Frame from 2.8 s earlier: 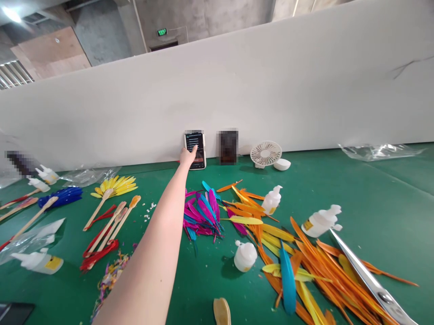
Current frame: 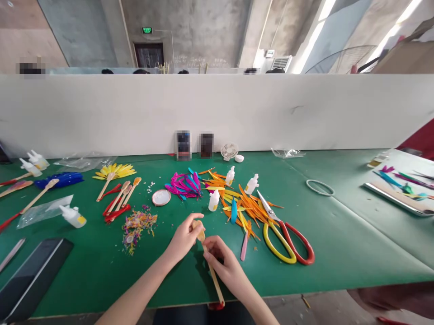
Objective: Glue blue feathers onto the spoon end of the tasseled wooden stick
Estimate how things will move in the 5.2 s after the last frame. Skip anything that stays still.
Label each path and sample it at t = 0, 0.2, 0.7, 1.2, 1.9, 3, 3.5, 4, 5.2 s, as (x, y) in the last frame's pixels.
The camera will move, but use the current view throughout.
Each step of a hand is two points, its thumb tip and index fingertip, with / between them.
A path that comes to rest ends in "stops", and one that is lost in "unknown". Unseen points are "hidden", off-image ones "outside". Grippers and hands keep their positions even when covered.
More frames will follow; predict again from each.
wooden spoon-shaped stick with red tassel: (212, 271) (208, 265) (207, 263) (210, 268) (210, 268) (195, 250) (183, 241) (184, 241) (181, 243)
white glue bottle with yellow label: (214, 200) (214, 200) (214, 200) (214, 200) (214, 200) (222, 191) (216, 197) (210, 202) (206, 205)
left hand: (203, 222)/(204, 217) (201, 222)/(202, 221) (200, 221)/(202, 226) (199, 215)/(202, 209) (203, 209)/(203, 201) (207, 215)/(207, 209) (201, 205)/(196, 203) (200, 204)/(199, 209) (199, 199)/(196, 212)
right hand: (205, 250)/(203, 247) (207, 247)/(204, 244) (215, 204)/(223, 191) (211, 202)/(215, 199) (253, 203)/(250, 202) (216, 199)/(219, 196) (220, 196)/(219, 199) (212, 206)/(213, 199) (207, 209)/(205, 202)

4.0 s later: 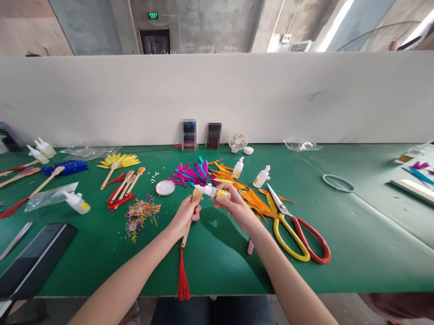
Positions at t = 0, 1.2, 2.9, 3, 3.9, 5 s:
white glue bottle with yellow label: (215, 192) (210, 195) (217, 194) (215, 198) (217, 201) (219, 206)
left hand: (204, 194)/(202, 199) (202, 189)/(200, 202) (194, 188)/(199, 196) (193, 189)/(196, 197) (204, 199)/(209, 189) (215, 210)/(211, 194)
right hand: (217, 196)/(218, 190) (211, 200)/(209, 192) (221, 194)/(216, 191) (219, 198)/(215, 195) (206, 198)/(204, 201) (222, 188)/(219, 193)

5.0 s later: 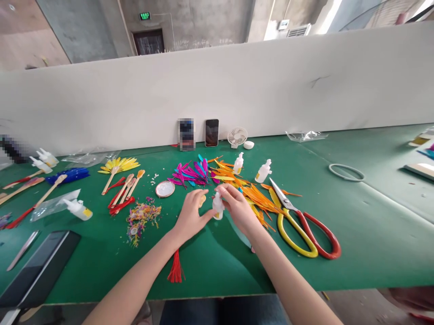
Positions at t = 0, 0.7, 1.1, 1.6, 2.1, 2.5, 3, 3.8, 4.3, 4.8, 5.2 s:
white glue bottle with yellow label: (218, 206) (204, 202) (206, 203) (201, 208) (228, 231) (225, 235) stops
left hand: (214, 210)/(210, 193) (212, 207)/(209, 198) (215, 208)/(211, 199) (211, 212)/(204, 205) (233, 248)/(226, 227) (232, 249)/(227, 224) (184, 292)/(182, 269) (137, 230)/(138, 220) (130, 225)/(136, 224) (137, 225)/(132, 216) (132, 222)/(131, 223)
right hand: (219, 187)/(218, 192) (214, 196)/(208, 188) (214, 192)/(213, 195) (232, 182)/(231, 178) (210, 179)/(213, 175) (120, 196)/(117, 193) (140, 218)/(138, 220) (153, 207)/(146, 208) (140, 224)/(138, 215) (141, 217)/(137, 221) (140, 216)/(137, 218)

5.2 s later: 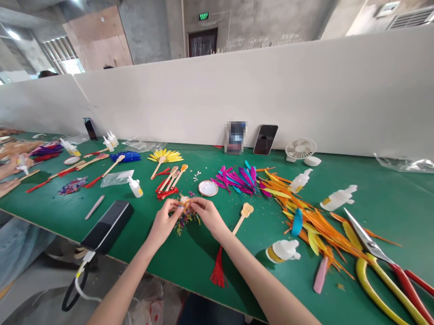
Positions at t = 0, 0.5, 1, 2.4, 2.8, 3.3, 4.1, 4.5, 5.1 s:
left hand: (182, 206)/(180, 207) (177, 207)/(175, 210) (177, 206)/(174, 212) (175, 211)/(175, 215) (172, 207)/(172, 212) (170, 211)/(173, 214) (170, 211)/(175, 211) (175, 217)/(179, 220) (176, 217)/(177, 219)
right hand: (190, 203)/(186, 204) (214, 192)/(212, 194) (206, 202)/(205, 212) (210, 204)/(206, 207) (209, 205)/(205, 207) (208, 205)/(204, 208) (204, 207)/(201, 211) (203, 209)/(197, 212) (185, 224)/(179, 221)

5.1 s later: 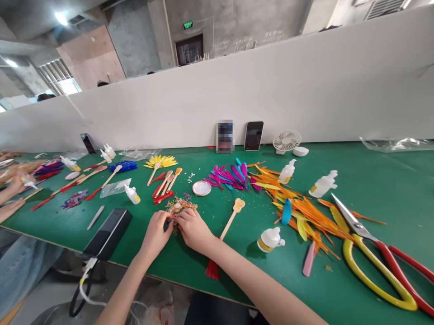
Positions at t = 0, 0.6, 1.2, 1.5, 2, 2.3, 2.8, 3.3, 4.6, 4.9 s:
wooden spoon-shaped stick with red tassel: (227, 227) (227, 227) (227, 227) (224, 225) (223, 212) (226, 215) (228, 219) stops
white glue bottle with yellow label: (270, 239) (270, 239) (270, 239) (264, 235) (273, 159) (268, 176) (259, 184) (259, 182) (272, 179) (270, 180)
left hand: (170, 220)/(171, 221) (166, 218)/(168, 217) (209, 215)/(208, 216) (235, 219)/(230, 218) (234, 201)/(232, 202) (238, 200)/(235, 206) (242, 204)/(244, 212) stops
right hand: (179, 225)/(174, 223) (182, 219)/(176, 218) (285, 248)/(311, 246) (255, 239)/(262, 231) (281, 164)/(272, 166) (276, 171)/(279, 174) (254, 182)/(263, 180) (258, 180)/(264, 182) (277, 173)/(275, 178) (268, 174)/(265, 179)

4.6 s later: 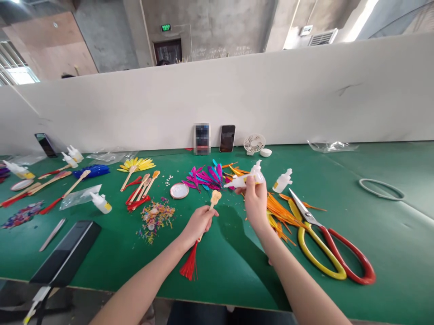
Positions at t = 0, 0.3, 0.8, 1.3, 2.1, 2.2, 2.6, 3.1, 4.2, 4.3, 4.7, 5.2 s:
right hand: (245, 175)/(244, 180) (238, 177)/(236, 181) (233, 181)/(232, 186) (234, 179)/(234, 181) (235, 181)/(234, 182) (236, 180)/(235, 182) (232, 182)/(237, 186) (234, 182)/(237, 185) (234, 181)/(234, 181) (235, 181)/(235, 182) (233, 180)/(233, 183) (236, 180)/(236, 180)

